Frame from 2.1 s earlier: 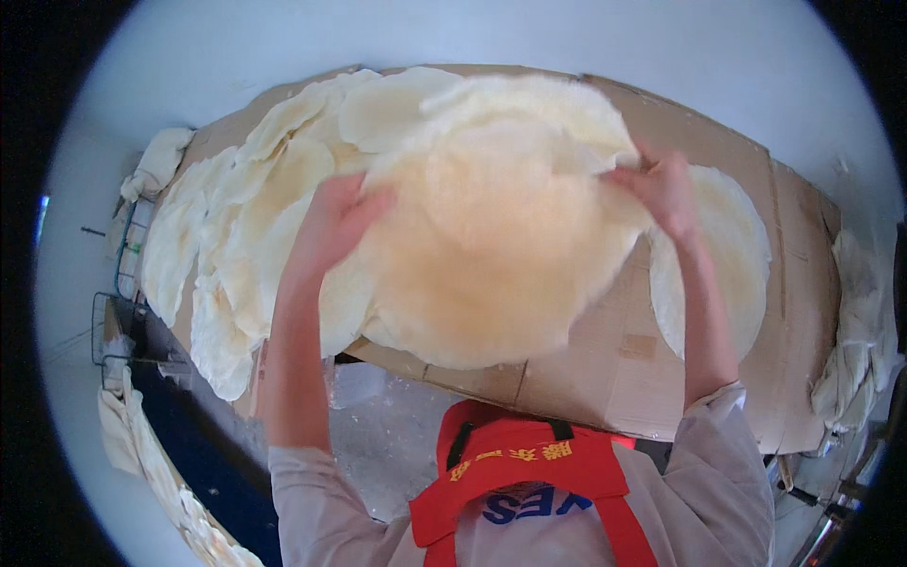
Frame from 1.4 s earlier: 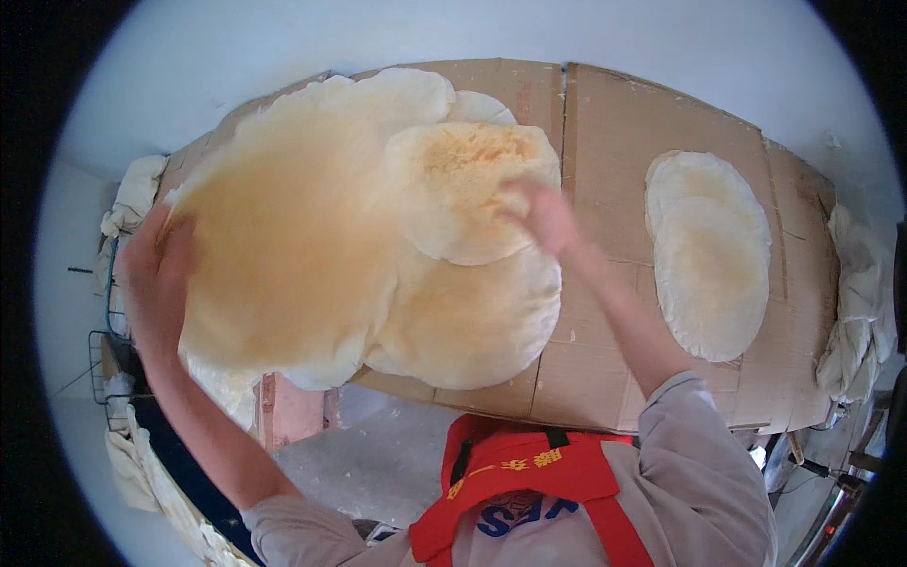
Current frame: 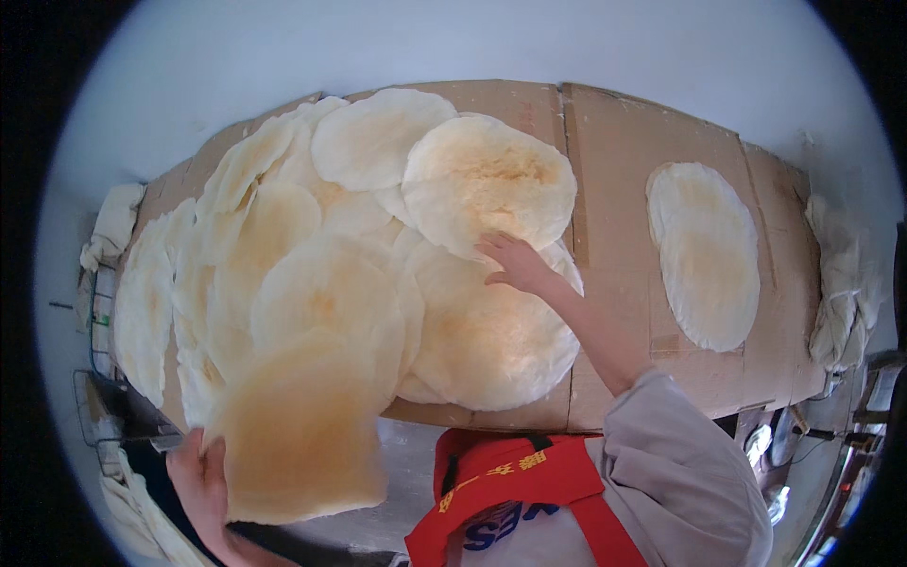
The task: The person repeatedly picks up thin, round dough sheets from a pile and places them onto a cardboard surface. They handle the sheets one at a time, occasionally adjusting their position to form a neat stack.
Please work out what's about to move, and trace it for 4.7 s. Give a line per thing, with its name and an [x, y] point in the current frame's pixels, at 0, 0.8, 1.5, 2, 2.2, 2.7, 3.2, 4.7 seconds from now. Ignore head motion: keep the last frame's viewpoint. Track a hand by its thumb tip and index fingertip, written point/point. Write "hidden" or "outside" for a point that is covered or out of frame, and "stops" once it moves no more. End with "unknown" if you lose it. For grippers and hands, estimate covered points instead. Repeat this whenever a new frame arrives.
pale doubled dough sheet: [298, 432] [515, 138] [493, 136] [467, 55] [497, 23] [454, 149] stops
pale round dough sheet: [710, 279] [710, 279] [710, 279] [710, 279] [710, 279] [710, 279] [712, 281] [818, 317]
pale round dough sheet: [694, 191] [694, 191] [694, 191] [694, 191] [694, 191] [694, 191] [694, 191] [777, 268]
left hand: [213, 424]/[214, 422] [589, 278]/[585, 251] [475, 210]/[476, 182] [433, 11]/[436, 9] outside [530, 277]/[535, 250] [658, 297]/[655, 304] [632, 244]/[616, 241]
right hand: [502, 265]/[495, 239] [709, 346]/[709, 339] [733, 342]/[731, 337] [735, 312]/[733, 307] [732, 306]/[731, 299] [710, 320]/[709, 313] [722, 353]/[722, 346] [845, 324]/[844, 319]

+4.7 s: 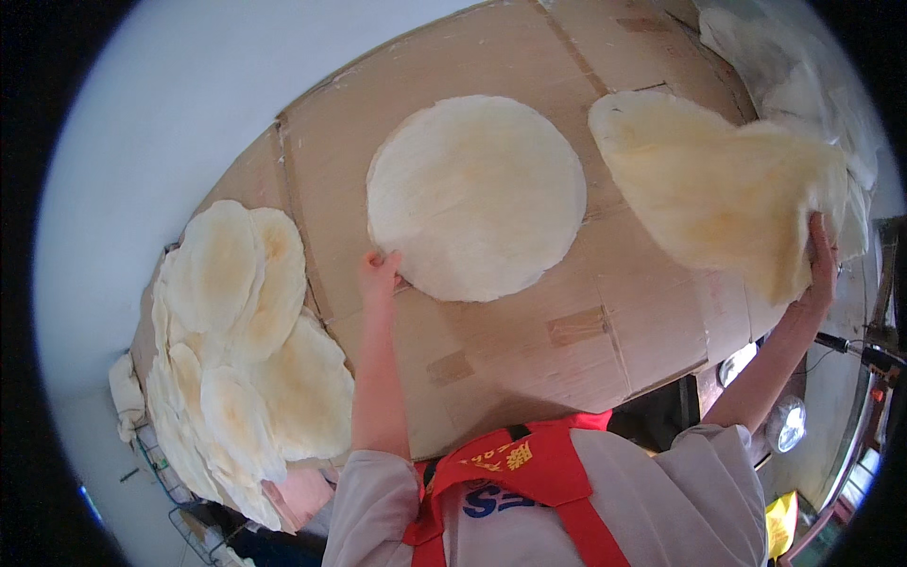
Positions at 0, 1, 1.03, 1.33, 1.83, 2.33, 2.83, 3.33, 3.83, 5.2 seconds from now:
pale round dough sheet: [758, 206] [346, 261] [351, 307] [459, 346] [483, 342] [499, 325] [674, 264] [430, 354] [331, 474] outside
pale round dough sheet: [652, 149] [444, 52] [359, 84] [355, 330] [381, 337] [378, 331] [423, 328] [340, 358] [227, 423] hidden
pale round dough sheet: [476, 197] [476, 197] [476, 197] [476, 197] [476, 197] [476, 197] [476, 197] [476, 197] [422, 252] [213, 517]
left hand: [392, 250]/[383, 251] [362, 345]/[375, 323] [366, 348]/[384, 326] [360, 386]/[380, 365] [366, 408]/[384, 388] [368, 399]/[383, 383] [366, 401]/[382, 387] [358, 424]/[375, 403] [273, 512]/[266, 488] outside
right hand: [813, 216]/[811, 201] [431, 359]/[414, 342] [439, 417]/[421, 405] [533, 408]/[514, 400] [446, 434]/[445, 389] [439, 379]/[434, 365] [747, 291]/[719, 233] [439, 442]/[420, 431] [522, 258]/[533, 251] [178, 513]/[168, 501]

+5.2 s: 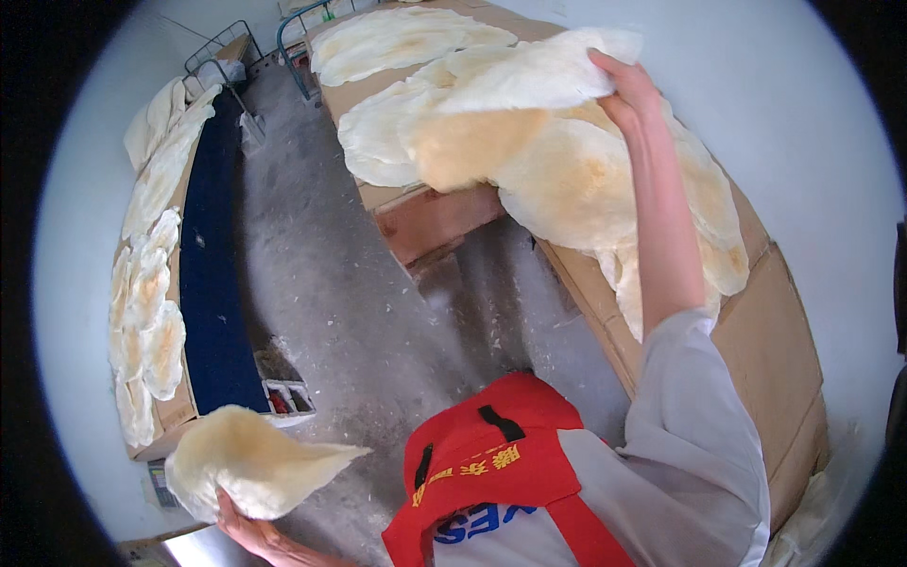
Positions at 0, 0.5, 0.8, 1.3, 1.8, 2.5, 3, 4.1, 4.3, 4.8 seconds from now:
pale round dough sheet: [248, 461] [243, 433] [247, 266] [437, 5] [470, 66] [470, 66] [470, 66] hidden hidden hidden
pale round dough sheet: [517, 99] [483, 154] [484, 147] [484, 147] [484, 147] [484, 147] [484, 147] [484, 147] hidden hidden
left hand: [218, 490]/[214, 478] [189, 433]/[184, 429] [186, 263]/[181, 263] outside [344, 86]/[346, 92] [196, 345]/[195, 341] [200, 372]/[202, 376] [177, 286]/[178, 283] [164, 306]/[164, 304] [168, 328]/[171, 340]
right hand: [593, 54]/[593, 43] [549, 181]/[552, 174] [585, 177]/[591, 177] [641, 285]/[646, 283] [636, 328]/[636, 328] [550, 75]/[566, 64] [541, 95]/[555, 89] [276, 211]/[283, 209] [268, 197]/[269, 195] [220, 200]/[219, 203]

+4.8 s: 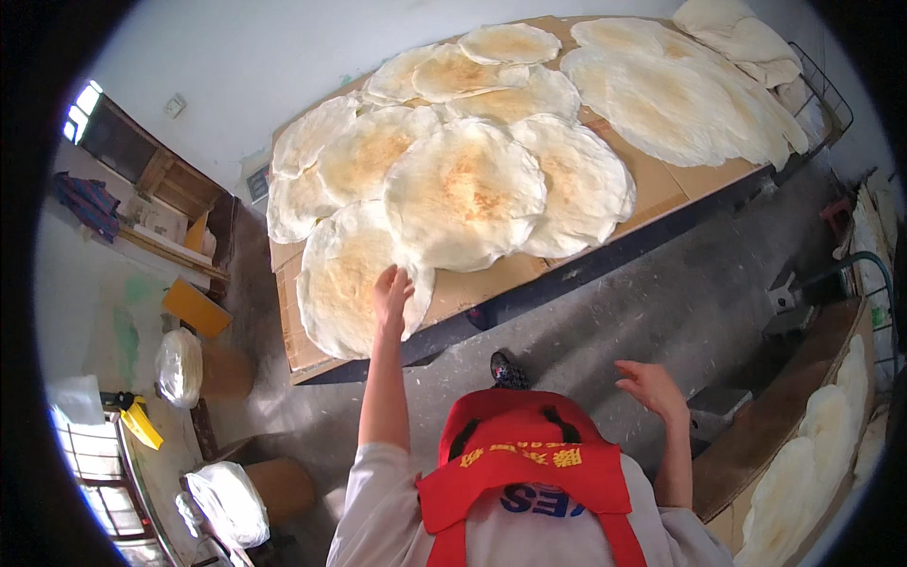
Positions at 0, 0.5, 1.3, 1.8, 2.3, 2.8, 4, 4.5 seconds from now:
wrinkled dough sheet with orange center: [465, 191] [464, 192] [372, 262] [372, 265] [389, 205] stops
wrinkled toasted dough sheet: [577, 184] [577, 184] [546, 201] [551, 197] [538, 151] [490, 168] [424, 124] [241, 176]
wrinkled round dough sheet: hidden hidden hidden hidden hidden [536, 172] [580, 151] [591, 88]
left hand: [403, 273]/[395, 267] [408, 224]/[407, 226] [348, 328]/[339, 324] [344, 326]/[336, 327] [419, 187]/[424, 181] [533, 160]/[517, 147] [345, 112]/[341, 99] [269, 178]/[269, 166]
right hand: [623, 384]/[624, 364] [597, 320]/[597, 305] [612, 175]/[621, 168] [615, 159]/[617, 165] [565, 115]/[567, 125] [515, 149]/[527, 157] [643, 147]/[638, 146] [613, 78]/[605, 74]

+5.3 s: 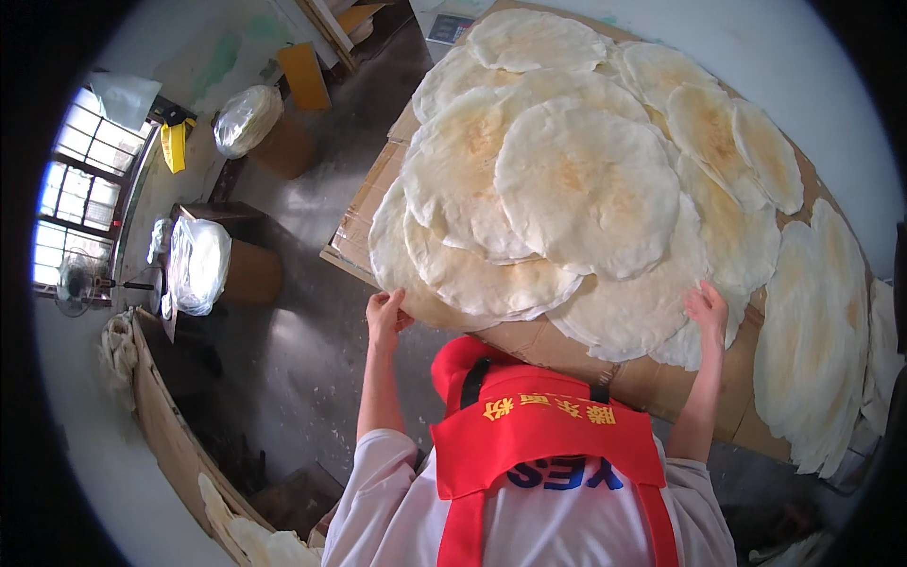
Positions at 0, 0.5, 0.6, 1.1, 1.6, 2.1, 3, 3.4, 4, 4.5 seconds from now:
wrinkled round dough sheet: [400, 262] [385, 266] [337, 280] [485, 144] [500, 183] [500, 183] [500, 183] [500, 183] [500, 183] hidden
golden-centered dough sheet: [603, 134] [603, 134] [603, 134] [603, 134] [603, 134] [603, 134] [483, 60] outside [549, 143] [549, 143]
wrinkled white dough sheet: [539, 41] [539, 41] [539, 41] [539, 41] [539, 41] [530, 34] [596, 89] stops
golden-centered dough sheet: [767, 156] [767, 156] [767, 156] [767, 156] [767, 156] [767, 156] [767, 156] [767, 156] [764, 155] [634, 28]
left hand: [402, 290]/[395, 293] [296, 277]/[301, 260] [261, 266]/[263, 245] [279, 137]/[304, 115] [394, 132]/[392, 140] [420, 127]/[422, 135] [425, 89]/[426, 83] outside [323, 155]/[324, 164] [408, 112]/[436, 120]
right hand: [694, 291]/[700, 282] [681, 300]/[677, 294] [681, 300]/[676, 295] [685, 303]/[678, 299] [619, 115]/[618, 110] [536, 56]/[535, 57] [698, 190]/[703, 179] [750, 185]/[757, 177] [752, 170]/[755, 166] [671, 86]/[674, 79]

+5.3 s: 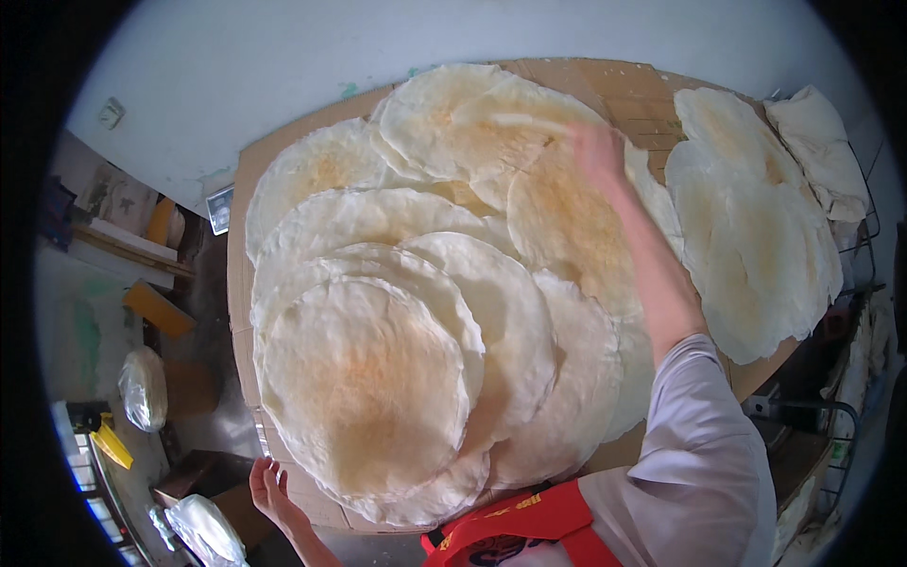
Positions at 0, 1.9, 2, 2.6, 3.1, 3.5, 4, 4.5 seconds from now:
browned round dough sheet: [531, 139] [308, 345] stops
wrinkled white dough sheet: [574, 383] [504, 363] [459, 369] [400, 406] [398, 413] stops
golden-centered dough sheet: hidden hidden hidden [589, 225] [589, 225] [593, 220] [391, 185] [434, 378]
left hand: [264, 471]/[261, 460] [344, 460]/[369, 418] [327, 458]/[364, 413] [357, 487]/[347, 473] [314, 523]/[288, 510] [338, 524]/[318, 509] [325, 511]/[307, 495] [319, 511]/[298, 495]

